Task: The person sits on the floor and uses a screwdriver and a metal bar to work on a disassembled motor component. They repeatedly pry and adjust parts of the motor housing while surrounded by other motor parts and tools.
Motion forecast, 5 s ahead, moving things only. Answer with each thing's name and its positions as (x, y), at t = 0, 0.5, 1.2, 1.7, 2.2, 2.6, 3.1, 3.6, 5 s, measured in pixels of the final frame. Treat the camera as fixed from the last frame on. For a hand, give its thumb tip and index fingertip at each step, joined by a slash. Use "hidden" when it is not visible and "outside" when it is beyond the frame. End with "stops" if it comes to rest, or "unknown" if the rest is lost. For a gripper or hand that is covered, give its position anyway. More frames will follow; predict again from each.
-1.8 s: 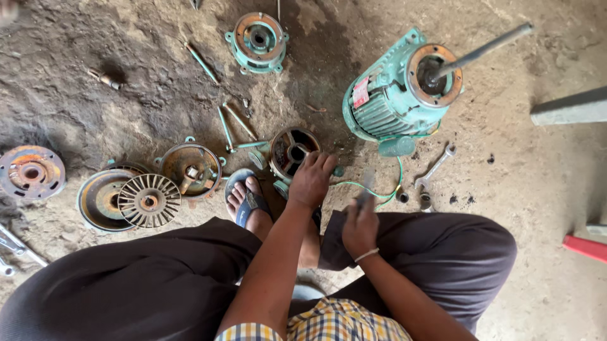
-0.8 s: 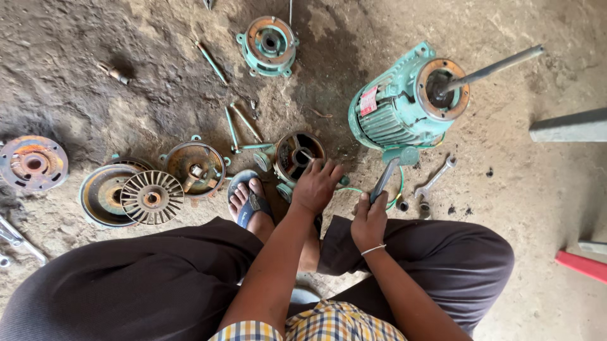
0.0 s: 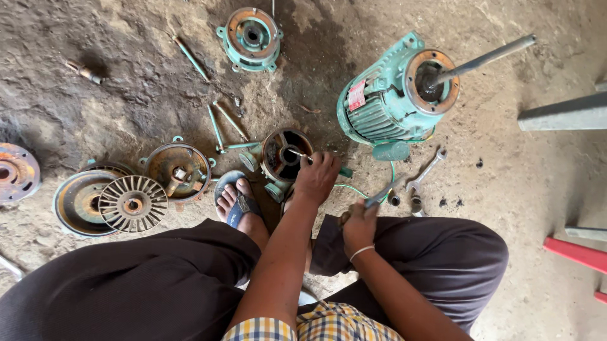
flat steel bar (chisel): (377, 198) (361, 197) (380, 176) (382, 180) (387, 196) (337, 204) (340, 190) (359, 175) (376, 190)
green-handled screwdriver: (322, 163) (321, 160) (324, 161) (320, 162) (318, 166) (318, 163) (315, 164) (303, 138) (309, 162)
left hand: (329, 174)/(332, 160) (330, 171)/(332, 154) (332, 171)/(336, 157) (328, 173)/(335, 157) (326, 178)/(331, 164) (322, 175)/(331, 155) (323, 170)/(326, 157) (308, 145)/(298, 135) (312, 174)/(319, 161)
right hand: (359, 198)/(359, 203) (350, 195)/(352, 191) (365, 183)/(364, 188) (367, 185)/(366, 191) (365, 195)/(363, 200) (331, 202)/(331, 206) (332, 196)/(332, 194) (345, 186)/(346, 193) (360, 199)/(361, 206)

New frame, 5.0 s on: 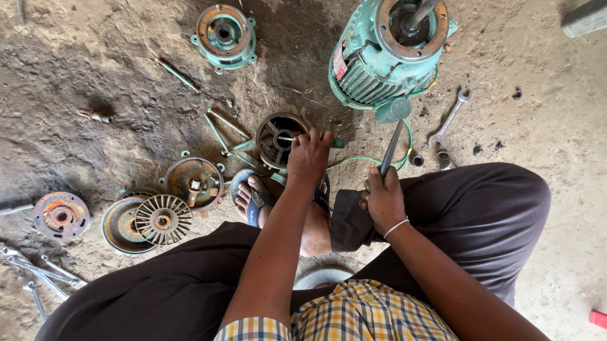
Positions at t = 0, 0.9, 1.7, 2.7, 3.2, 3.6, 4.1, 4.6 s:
flat steel bar (chisel): (388, 157) (370, 157) (350, 164) (388, 168) (382, 156) (367, 155) (353, 135) (357, 130)
green-handled screwdriver: (314, 141) (317, 143) (315, 143) (315, 142) (312, 141) (312, 138) (292, 117) (292, 123)
left hand: (320, 153)/(324, 138) (327, 151)/(327, 137) (327, 149)/(325, 137) (324, 149)/(324, 138) (319, 147)/(320, 136) (316, 142)/(317, 128) (300, 124)/(293, 101) (299, 130)/(295, 106)
right hand: (371, 170)/(374, 178) (356, 167)/(357, 173) (339, 176)/(344, 182) (371, 166)/(367, 172) (364, 161)/(363, 168) (355, 155)/(368, 150) (343, 152)/(348, 158) (348, 150)/(352, 156)

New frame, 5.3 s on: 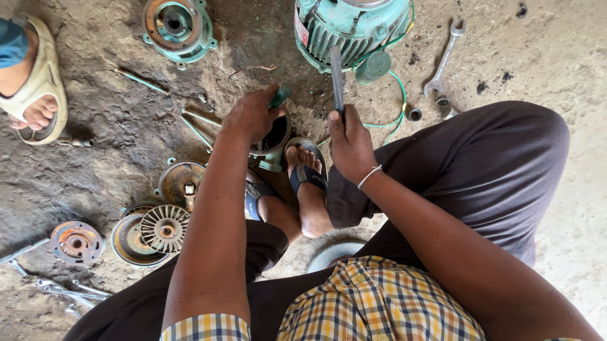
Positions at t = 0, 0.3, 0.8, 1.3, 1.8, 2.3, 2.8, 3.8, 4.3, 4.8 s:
flat steel bar (chisel): (339, 90) (337, 89) (318, 107) (332, 86) (300, 75) (295, 65) (374, 96) (486, 45) (487, 51) (501, 50)
green-handled screwdriver: (274, 103) (275, 103) (286, 107) (264, 95) (263, 94) (259, 97) (217, 93) (230, 157) (239, 113) (266, 111)
round green housing with spoked rusty opening: (266, 132) (266, 132) (266, 132) (266, 132) (266, 132) (266, 132) (266, 132) (266, 132) (283, 126) (295, 131)
left hand: (285, 111)/(279, 93) (286, 110)/(279, 88) (293, 118)/(292, 97) (272, 98)/(258, 76) (272, 99)/(262, 79) (271, 96)/(259, 81) (231, 92)/(216, 85) (236, 146)/(247, 164) (261, 117)/(233, 106) (283, 132)/(270, 112)
right hand: (331, 112)/(337, 119) (330, 111)/(335, 118) (314, 124)/(323, 126) (326, 111)/(333, 113) (295, 104)/(299, 108) (293, 90)/(304, 94) (380, 115)/(376, 99) (478, 89)/(466, 108) (477, 94)/(472, 109) (492, 87)/(475, 101)

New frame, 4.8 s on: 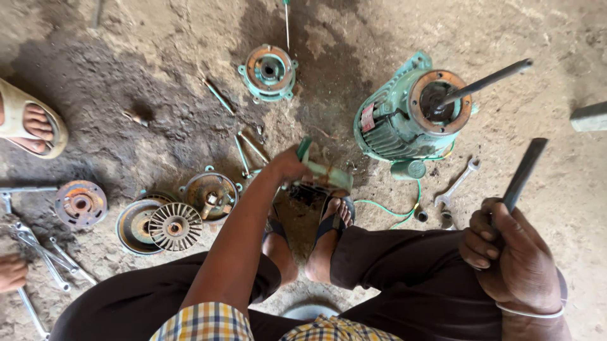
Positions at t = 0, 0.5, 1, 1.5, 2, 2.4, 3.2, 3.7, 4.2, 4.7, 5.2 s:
flat steel bar (chisel): (517, 187) (508, 181) (507, 177) (586, 208) (514, 177) (518, 175) (507, 196) (343, 191) (332, 196) (318, 182) (328, 172)
green-handled screwdriver: (302, 154) (309, 149) (307, 182) (312, 174) (312, 172) (306, 205) (276, 164) (275, 170) (277, 176) (283, 177) (272, 167)
round green housing with spoked rusty opening: (321, 180) (298, 130) (291, 130) (291, 130) (294, 137) (294, 166) (301, 192) stops
left hand: (311, 177)/(303, 156) (317, 160)/(293, 132) (321, 197)/(295, 159) (313, 181)/(312, 172) (313, 175)/(314, 170) (307, 201)/(312, 199) (284, 165)/(279, 149) (282, 175)/(276, 158) (289, 179)/(280, 164) (293, 185)/(289, 168) (281, 171)/(278, 164)
right hand: (505, 210)/(489, 215) (493, 201)/(485, 211) (494, 201)/(482, 209) (562, 252)/(540, 255) (502, 211)/(481, 218) (500, 209)/(486, 216) (478, 215)/(476, 217) (339, 216)/(348, 218) (329, 217)/(335, 216) (326, 211)/(332, 196) (332, 205)/(340, 197)

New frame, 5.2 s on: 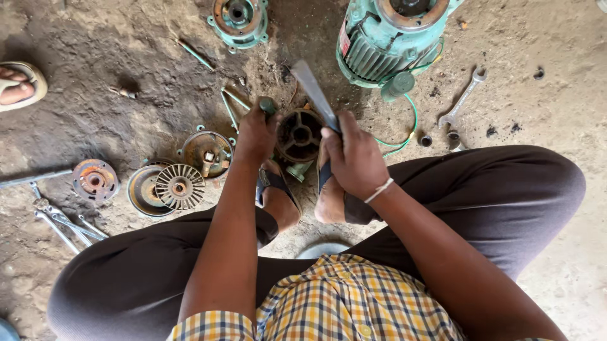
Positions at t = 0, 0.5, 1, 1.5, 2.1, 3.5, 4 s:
flat steel bar (chisel): (322, 102) (328, 105) (309, 114) (321, 103) (317, 96) (302, 108) (322, 97)
green-handled screwdriver: (267, 112) (275, 115) (275, 119) (275, 112) (276, 112) (282, 113) (274, 104)
left hand: (277, 114)/(273, 108) (281, 115)/(279, 109) (284, 118)/(279, 109) (282, 114)/(280, 106) (281, 115)/(282, 106) (286, 115)/(289, 110) (280, 103)/(280, 97)
right hand: (330, 138)/(339, 129) (331, 132)/(343, 121) (313, 132)/(325, 120) (325, 131)/(338, 118) (321, 125)/(332, 115) (312, 130)/(322, 121) (326, 121)/(340, 106)

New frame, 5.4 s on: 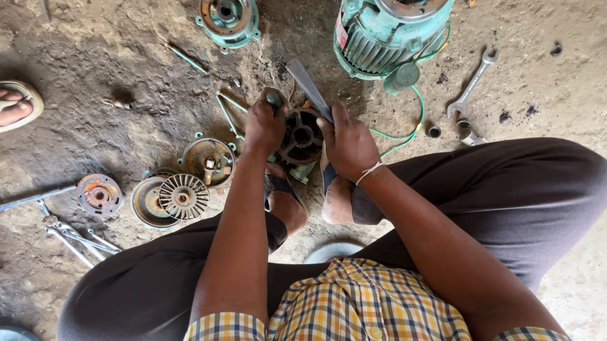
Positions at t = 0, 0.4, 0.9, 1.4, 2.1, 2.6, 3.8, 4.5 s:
flat steel bar (chisel): (313, 95) (316, 97) (316, 92) (317, 87) (326, 84) (325, 83) (416, 86) (472, 138)
green-handled screwdriver: (274, 104) (279, 104) (278, 97) (281, 98) (284, 95) (289, 96) (279, 90) (230, 99)
round green housing with spoked rusty opening: (301, 137) (301, 137) (301, 137) (301, 137) (301, 137) (301, 137) (301, 137) (259, 123)
left hand: (282, 107)/(279, 100) (283, 108)/(283, 99) (285, 102)/(282, 92) (287, 103)/(285, 90) (290, 100)/(289, 90) (292, 99)/(294, 90) (285, 95)/(270, 72) (239, 104)/(235, 90)
right hand: (320, 124)/(335, 106) (317, 124)/(327, 110) (324, 119)/(338, 104) (321, 117)/(339, 101) (332, 115)/(346, 109) (330, 115)/(347, 100) (396, 121)/(399, 120) (441, 185)/(435, 196)

